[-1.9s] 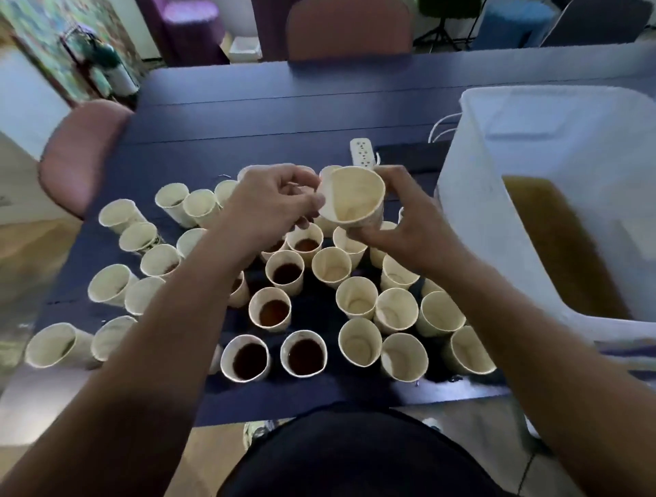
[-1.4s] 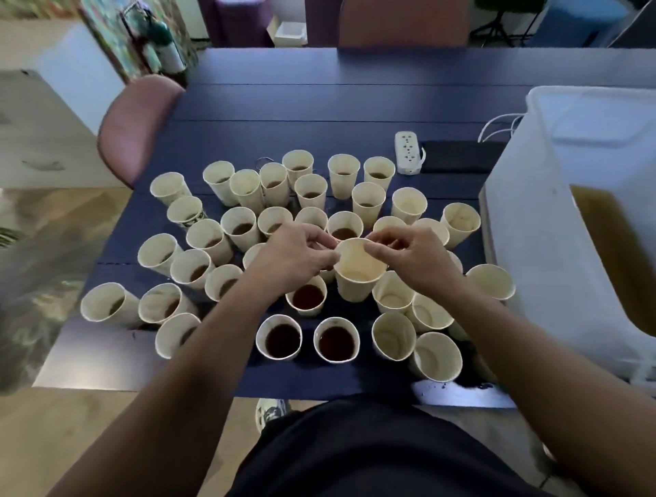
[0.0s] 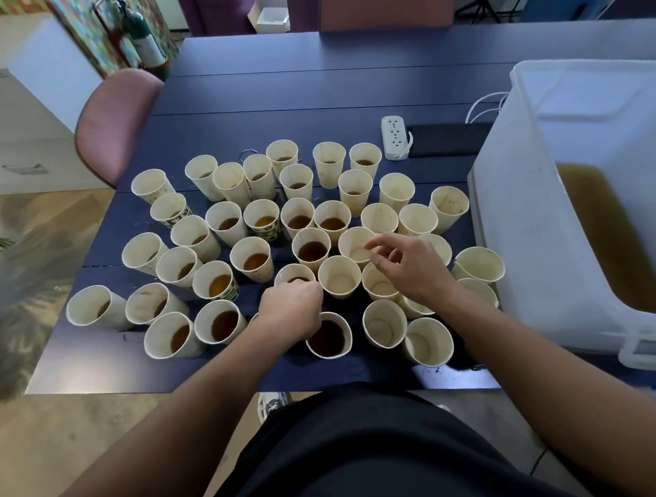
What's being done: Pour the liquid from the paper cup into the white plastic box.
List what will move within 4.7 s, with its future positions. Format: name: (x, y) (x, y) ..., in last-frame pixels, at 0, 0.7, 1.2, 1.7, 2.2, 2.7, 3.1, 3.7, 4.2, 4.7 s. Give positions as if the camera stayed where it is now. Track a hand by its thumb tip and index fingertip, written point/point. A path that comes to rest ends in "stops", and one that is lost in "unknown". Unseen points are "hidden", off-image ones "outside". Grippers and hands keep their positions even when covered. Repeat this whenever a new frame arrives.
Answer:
white paper cup: (329, 336) (405, 240) (588, 151) outside (652, 179) (633, 192) (629, 198) (626, 197) (620, 196) (616, 197)
left hand: (312, 309)/(312, 305) (385, 211)/(375, 226) (499, 111)/(502, 133) (566, 230)/(561, 186) (599, 254)/(572, 189) (597, 257)/(566, 198) stops
right hand: (371, 255)/(364, 247) (387, 292)/(389, 222) (498, 194)/(575, 127) (618, 189)/outside (602, 207)/outside (603, 217)/(646, 178) (606, 218)/(646, 179) (608, 215)/(644, 179) (611, 211)/(639, 172) (608, 219)/(634, 171)

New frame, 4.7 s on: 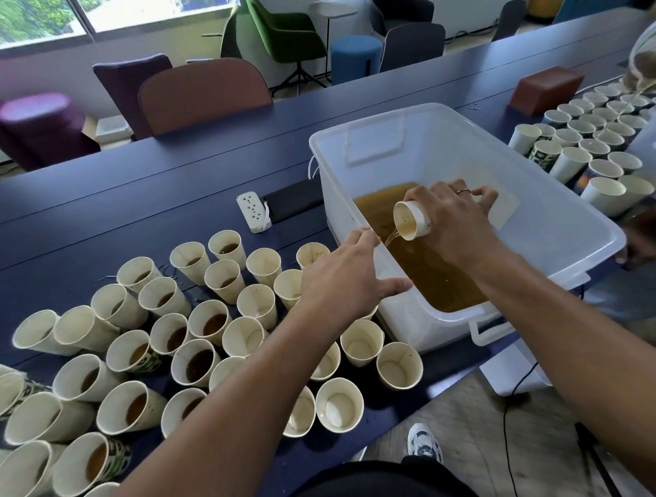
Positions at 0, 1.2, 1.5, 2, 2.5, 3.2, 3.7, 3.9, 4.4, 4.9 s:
white paper cup: (412, 220) (414, 224) (415, 221) (411, 193) (251, 266) (214, 427) (243, 425) stops
white paper cup: outside outside outside outside outside outside (172, 493) (171, 495) (185, 480) (191, 414)
left hand: (413, 280)/(378, 236) (415, 279)/(379, 236) (416, 280)/(380, 236) (388, 265)/(366, 241) (211, 252)/(216, 251) (173, 421)/(175, 429) (167, 468)/(167, 456) (163, 463)/(165, 465) (167, 470)/(160, 477) (158, 410)/(158, 417)
right hand: (419, 234)/(414, 197) (428, 235)/(419, 200) (417, 236)/(421, 200) (404, 219)/(426, 167) (247, 299)/(255, 228) (202, 391)/(205, 390) (231, 395)/(233, 394) (224, 402)/(230, 385) (225, 398)/(228, 395) (213, 456)/(186, 396)

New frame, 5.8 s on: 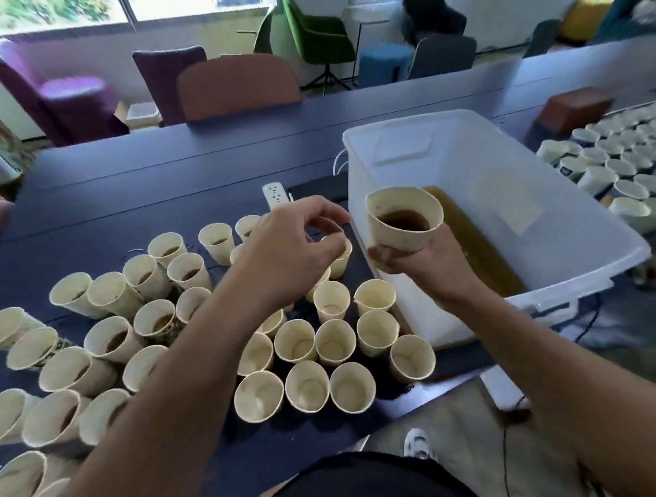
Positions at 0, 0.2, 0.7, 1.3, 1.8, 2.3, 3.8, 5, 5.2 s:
white paper cup: (404, 218) (429, 194) (475, 183) (456, 197) (448, 207) (446, 212) (440, 219) (420, 191) (349, 202)
left hand: (342, 231)/(353, 219) (363, 237)/(374, 228) (429, 253)/(419, 225) (448, 282)/(416, 230) (448, 282)/(416, 231) (449, 282)/(416, 232) (448, 282)/(418, 232) (399, 247)/(387, 232) (302, 208)/(305, 210)
right hand: (365, 256)/(378, 231) (391, 226)/(399, 206) (445, 205)/(463, 178) (434, 220)/(455, 188) (441, 228)/(461, 197) (446, 231)/(460, 201) (453, 231)/(452, 197) (409, 215)/(433, 176) (333, 237)/(354, 185)

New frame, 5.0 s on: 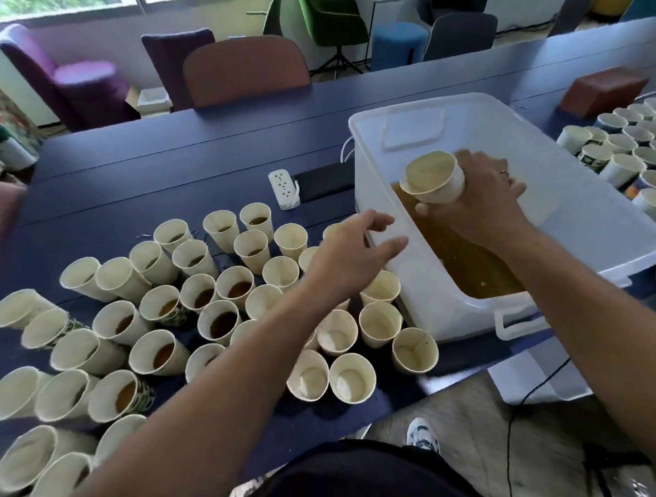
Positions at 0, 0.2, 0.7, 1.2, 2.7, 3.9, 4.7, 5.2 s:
white paper cup: (433, 178) (355, 189) (197, 360) (191, 417) (212, 396) stops
white paper cup with small print: (204, 362) (204, 362) (204, 362) (204, 362) (198, 362) (401, 185) (491, 185) (480, 196)
left hand: (406, 237)/(395, 221) (306, 194)/(308, 197) (180, 351)/(179, 357) (170, 396)/(167, 407) (169, 357)/(172, 374) (321, 206)/(317, 216) (455, 261)/(420, 206) (459, 274)/(420, 211)
right hand: (419, 204)/(447, 163) (338, 225)/(361, 171) (202, 408)/(187, 315) (193, 383)/(191, 380) (233, 345)/(229, 340) (360, 220)/(396, 165) (476, 208)/(506, 170) (470, 217)/(496, 179)

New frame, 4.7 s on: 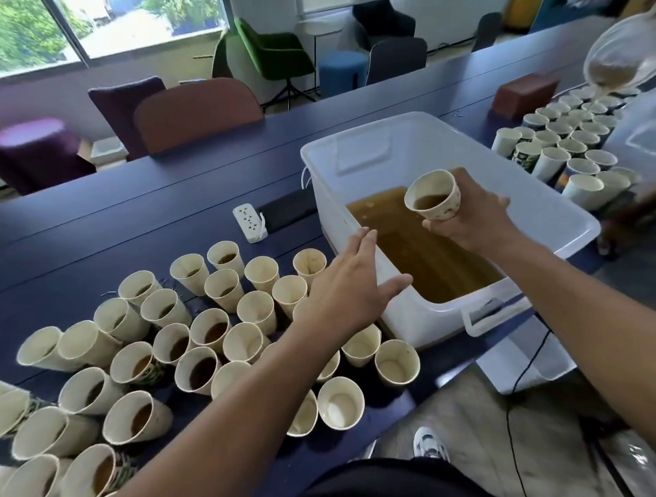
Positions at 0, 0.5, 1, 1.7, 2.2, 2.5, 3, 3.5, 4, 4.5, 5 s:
white paper cup with small print: (433, 196) (426, 206) (421, 212) (421, 215) (422, 216) (422, 217) (422, 219) (419, 223) (415, 230) (415, 216) (288, 231)
left hand: (411, 273)/(372, 225) (417, 284)/(373, 230) (417, 284)/(373, 229) (417, 285)/(374, 230) (417, 284)/(372, 231) (418, 284)/(373, 230) (417, 285)/(373, 230) (417, 285)/(373, 230) (418, 284)/(374, 230) (415, 287)/(372, 234) (252, 221)/(253, 224)
right hand: (424, 219)/(442, 181) (421, 227)/(436, 190) (422, 232)/(433, 193) (423, 231)/(431, 197) (426, 231)/(432, 197) (426, 230)/(431, 198) (427, 230)/(430, 197) (431, 234)/(423, 202) (435, 247)/(412, 210) (422, 231)/(424, 196) (288, 262)/(297, 198)

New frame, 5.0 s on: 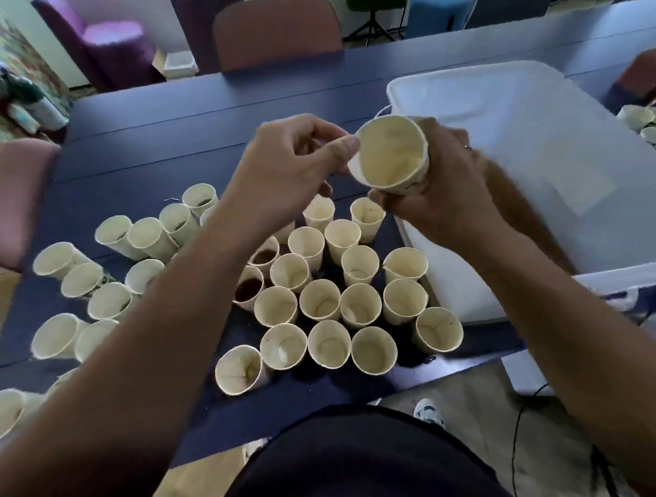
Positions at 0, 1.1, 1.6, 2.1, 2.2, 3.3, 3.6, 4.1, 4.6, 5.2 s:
white paper cup with small print: (390, 155) (212, 325) (220, 329) (213, 328) stops
white paper cup: (248, 287) (248, 287) (247, 287) (243, 289) (240, 286) (337, 182) (399, 167) (506, 156) (532, 177) (516, 187)
left hand: (352, 135)/(350, 141) (188, 324)/(192, 327) (206, 324)/(196, 326) (199, 308)/(200, 303) (208, 304)/(201, 288) (365, 235)/(349, 213) (407, 234)/(395, 214) (452, 242)/(441, 193) (489, 242)/(457, 182) (491, 245)/(461, 182)
right hand: (370, 195)/(397, 127) (254, 268)/(275, 278) (270, 277)/(272, 284) (249, 273)/(262, 282) (250, 268)/(263, 282) (329, 195)/(340, 147) (364, 199)/(388, 144) (470, 182)/(498, 133) (503, 194)/(532, 156) (496, 207)/(524, 171)

